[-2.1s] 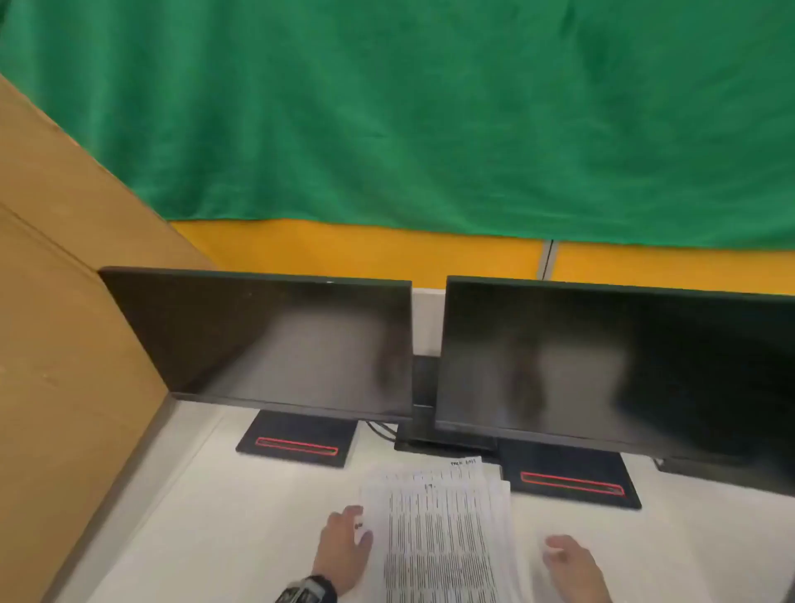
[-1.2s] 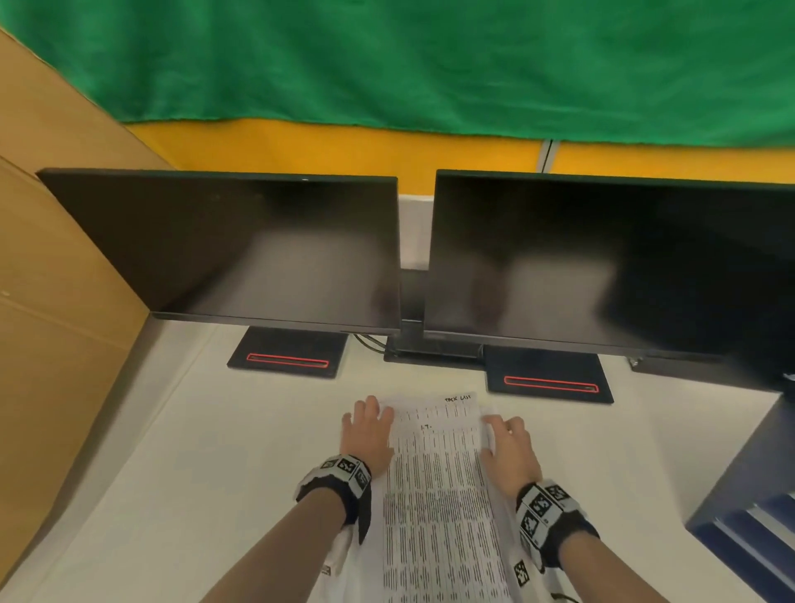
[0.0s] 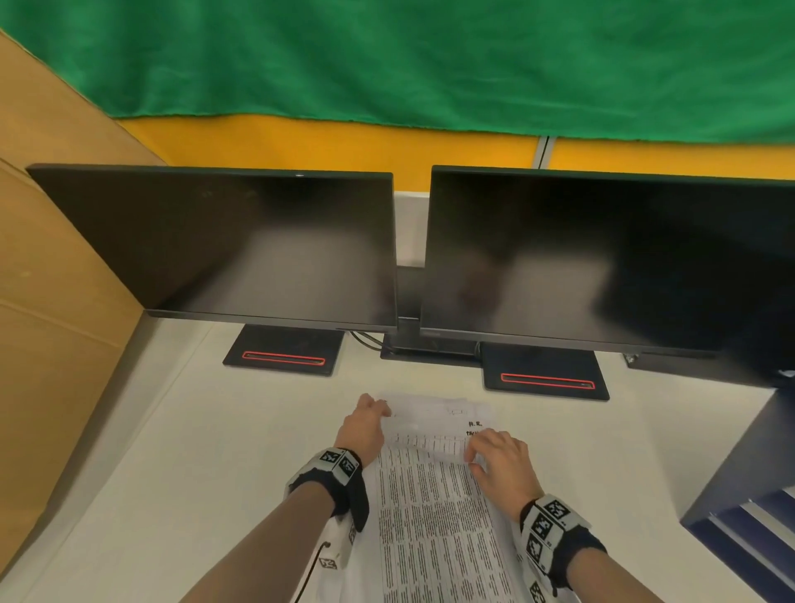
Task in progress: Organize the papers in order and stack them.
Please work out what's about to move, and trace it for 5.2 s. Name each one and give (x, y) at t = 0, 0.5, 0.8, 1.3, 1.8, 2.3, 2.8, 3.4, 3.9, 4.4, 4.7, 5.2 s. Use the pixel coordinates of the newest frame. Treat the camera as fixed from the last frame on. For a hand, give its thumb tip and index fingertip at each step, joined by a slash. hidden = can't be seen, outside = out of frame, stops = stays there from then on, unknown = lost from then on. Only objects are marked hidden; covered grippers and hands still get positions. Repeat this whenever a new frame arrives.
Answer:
printed sheet marked I.T.: hidden hidden hidden hidden (424, 436) (425, 443) (353, 350) (424, 518) (421, 535) (426, 530) (433, 528) (433, 530)
left hand: (373, 420)/(389, 411) (384, 431)/(393, 432) (399, 444)/(398, 451) (395, 443)/(397, 419) (390, 445)/(396, 445) (386, 440)/(383, 429) (274, 295)/(282, 291) (365, 435)/(369, 441) (363, 418)/(371, 422) (399, 427)/(402, 432) (412, 413)/(425, 406) (396, 422)/(397, 425)
right hand: (472, 461)/(463, 461) (476, 462)/(469, 462) (480, 461)/(473, 464) (476, 481)/(462, 478) (479, 472)/(470, 472) (469, 463)/(467, 462) (463, 450)/(467, 447) (480, 428)/(466, 448) (472, 478)/(464, 474) (471, 463)/(463, 456) (478, 462)/(471, 453) (482, 468)/(478, 454)

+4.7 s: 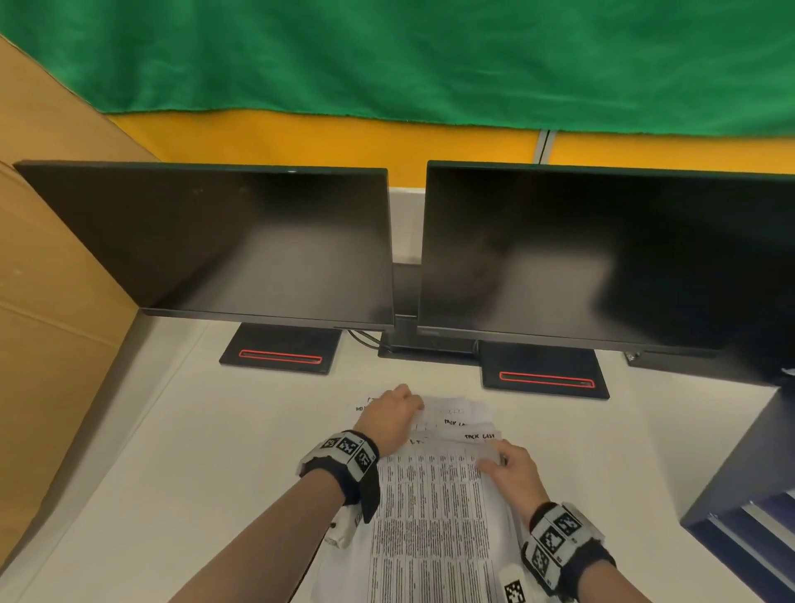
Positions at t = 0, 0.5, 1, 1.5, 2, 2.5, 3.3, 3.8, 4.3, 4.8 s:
printed sheet marked I.T.: (430, 528) (430, 530) (425, 534) (423, 537) (422, 535) (421, 535) (420, 539) (416, 539) (424, 533) hidden
printed sheet marked I.T.: hidden hidden hidden hidden hidden (408, 427) (409, 429) (411, 424) (331, 340) (425, 510)
left hand: (409, 413)/(422, 405) (392, 421)/(394, 425) (374, 422)/(385, 421) (394, 451)/(387, 463) (358, 428)/(359, 424) (370, 432)/(379, 444) (356, 424)/(358, 429) (357, 416)/(360, 420) (222, 272)/(230, 268) (353, 427)/(356, 437)
right hand: (476, 462)/(469, 453) (480, 468)/(475, 454) (470, 470)/(462, 461) (463, 467)/(455, 456) (462, 466)/(454, 458) (461, 463)/(454, 457) (461, 470)/(456, 464) (455, 475)/(454, 474) (461, 457)/(457, 457) (468, 441)/(456, 453)

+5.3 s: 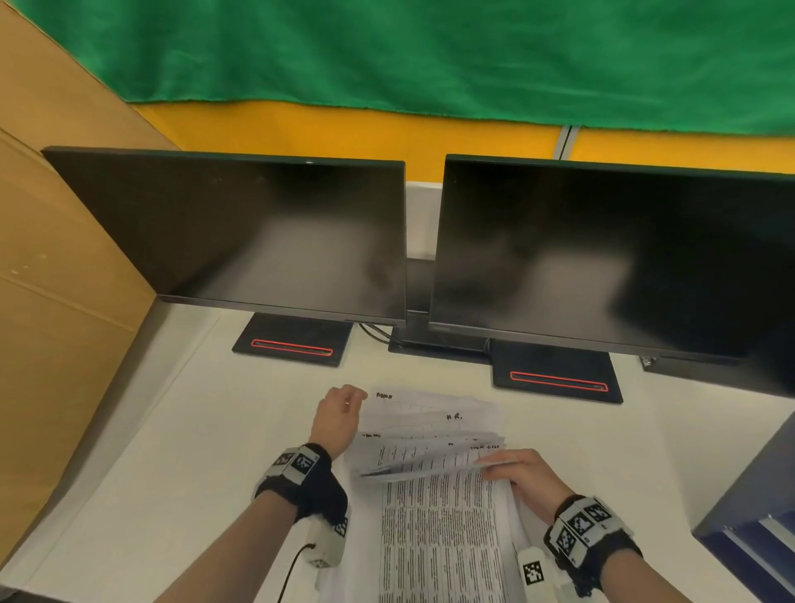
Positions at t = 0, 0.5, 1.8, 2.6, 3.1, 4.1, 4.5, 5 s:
printed sheet marked I.T.: hidden hidden hidden hidden (432, 418) (430, 409) (365, 336) (420, 515)
left hand: (358, 395)/(367, 398) (376, 421)/(390, 425) (382, 418)/(381, 423) (375, 406)/(383, 386) (383, 426)/(386, 433) (381, 385)/(381, 383) (269, 258)/(274, 262) (367, 421)/(367, 425)
right hand: (484, 477)/(472, 465) (482, 470)/(473, 460) (479, 468)/(473, 464) (478, 466)/(473, 464) (480, 464)/(475, 449) (478, 463)/(472, 455) (482, 462)/(473, 456) (482, 449)/(471, 456)

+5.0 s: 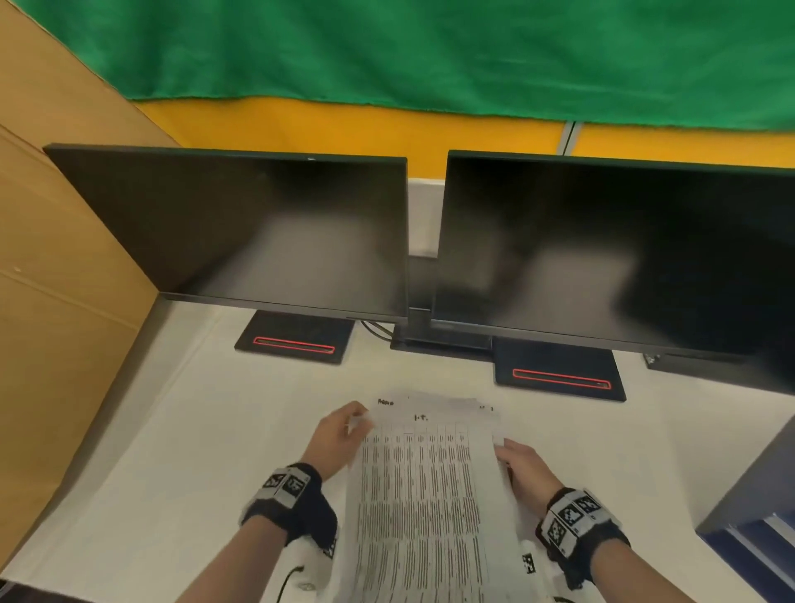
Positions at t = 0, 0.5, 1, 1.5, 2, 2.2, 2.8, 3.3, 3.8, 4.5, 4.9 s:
printed sheet marked I.T.: (422, 512) (419, 532) (415, 530) (418, 530) (421, 530) stops
left hand: (369, 419)/(369, 422) (364, 385)/(370, 386) (408, 433)/(404, 448) (386, 415)/(388, 405) (403, 426)/(394, 428) (398, 463)/(390, 462) (379, 421)/(376, 413) (387, 422)/(389, 449) (370, 436)/(365, 414) (398, 434)/(394, 441) (404, 424)/(413, 413)
right hand: (484, 447)/(474, 453) (485, 476)/(475, 464) (470, 466)/(462, 454) (476, 465)/(465, 453) (482, 464)/(473, 452) (482, 464)/(478, 451) (479, 466)/(472, 458) (476, 464)/(473, 455) (476, 468)/(469, 459) (482, 464)/(480, 449) (482, 465)/(475, 455)

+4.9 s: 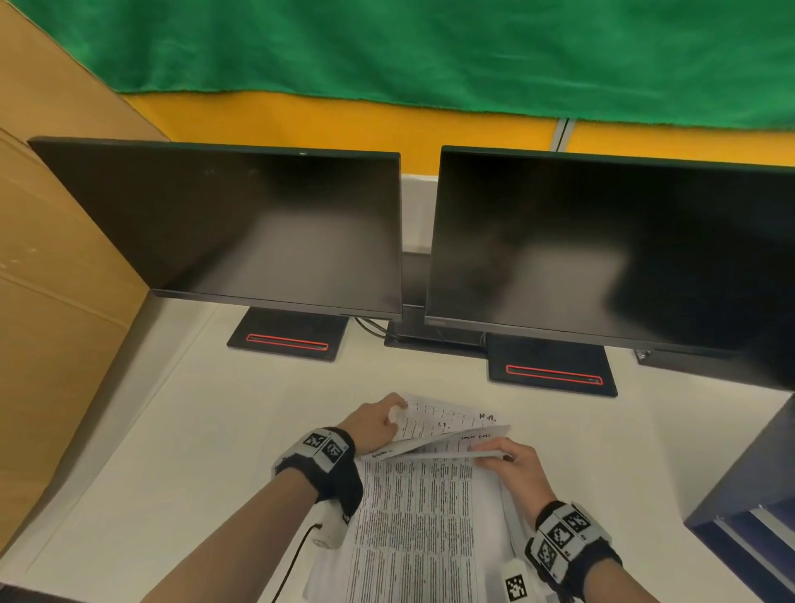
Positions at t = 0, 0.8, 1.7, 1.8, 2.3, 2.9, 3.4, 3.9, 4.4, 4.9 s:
printed sheets marked I.T.: (435, 420) (409, 360) (437, 512) (439, 514) (431, 524) stops
left hand: (398, 421)/(407, 410) (354, 310)/(343, 322) (381, 429)/(382, 433) (385, 423)/(384, 428) (394, 395)/(405, 389) (371, 413)/(378, 418) (371, 424)/(382, 433) (370, 409)/(362, 411) (382, 412)/(365, 413) (377, 426)/(377, 429)
right hand: (475, 460)/(469, 450) (472, 457)/(470, 450) (476, 436)/(469, 437) (473, 457)/(467, 448) (477, 471)/(466, 462) (484, 461)/(478, 451) (470, 460)/(463, 450) (475, 462)/(466, 453) (470, 456)/(464, 448) (471, 456)/(464, 446)

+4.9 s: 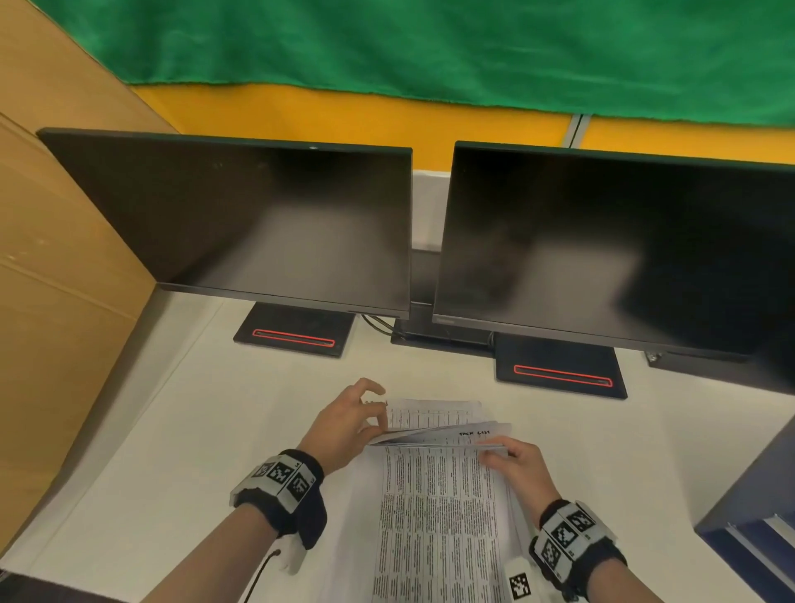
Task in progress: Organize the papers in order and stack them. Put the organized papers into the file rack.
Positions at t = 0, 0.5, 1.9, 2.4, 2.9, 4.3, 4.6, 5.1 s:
stack of printed papers: (435, 507) (432, 508) (430, 446) (430, 446) (430, 446) (430, 446) (430, 446) (436, 510)
printed sheets marked I.T.: (437, 520) (437, 518) (434, 325) (433, 317) (417, 295) (175, 429) (181, 433) (181, 433)
left hand: (384, 425)/(383, 428) (380, 418)/(386, 418) (388, 319)/(379, 304) (381, 325)/(377, 316) (361, 307)/(360, 296) (244, 440)/(235, 404) (401, 434)/(404, 409) (400, 428)/(394, 435)
right hand: (478, 456)/(471, 446) (470, 452)/(464, 441) (467, 313)/(475, 298) (476, 331)/(479, 319) (460, 319)/(467, 303) (487, 453)/(504, 415) (488, 447)/(503, 420) (492, 451)/(511, 412)

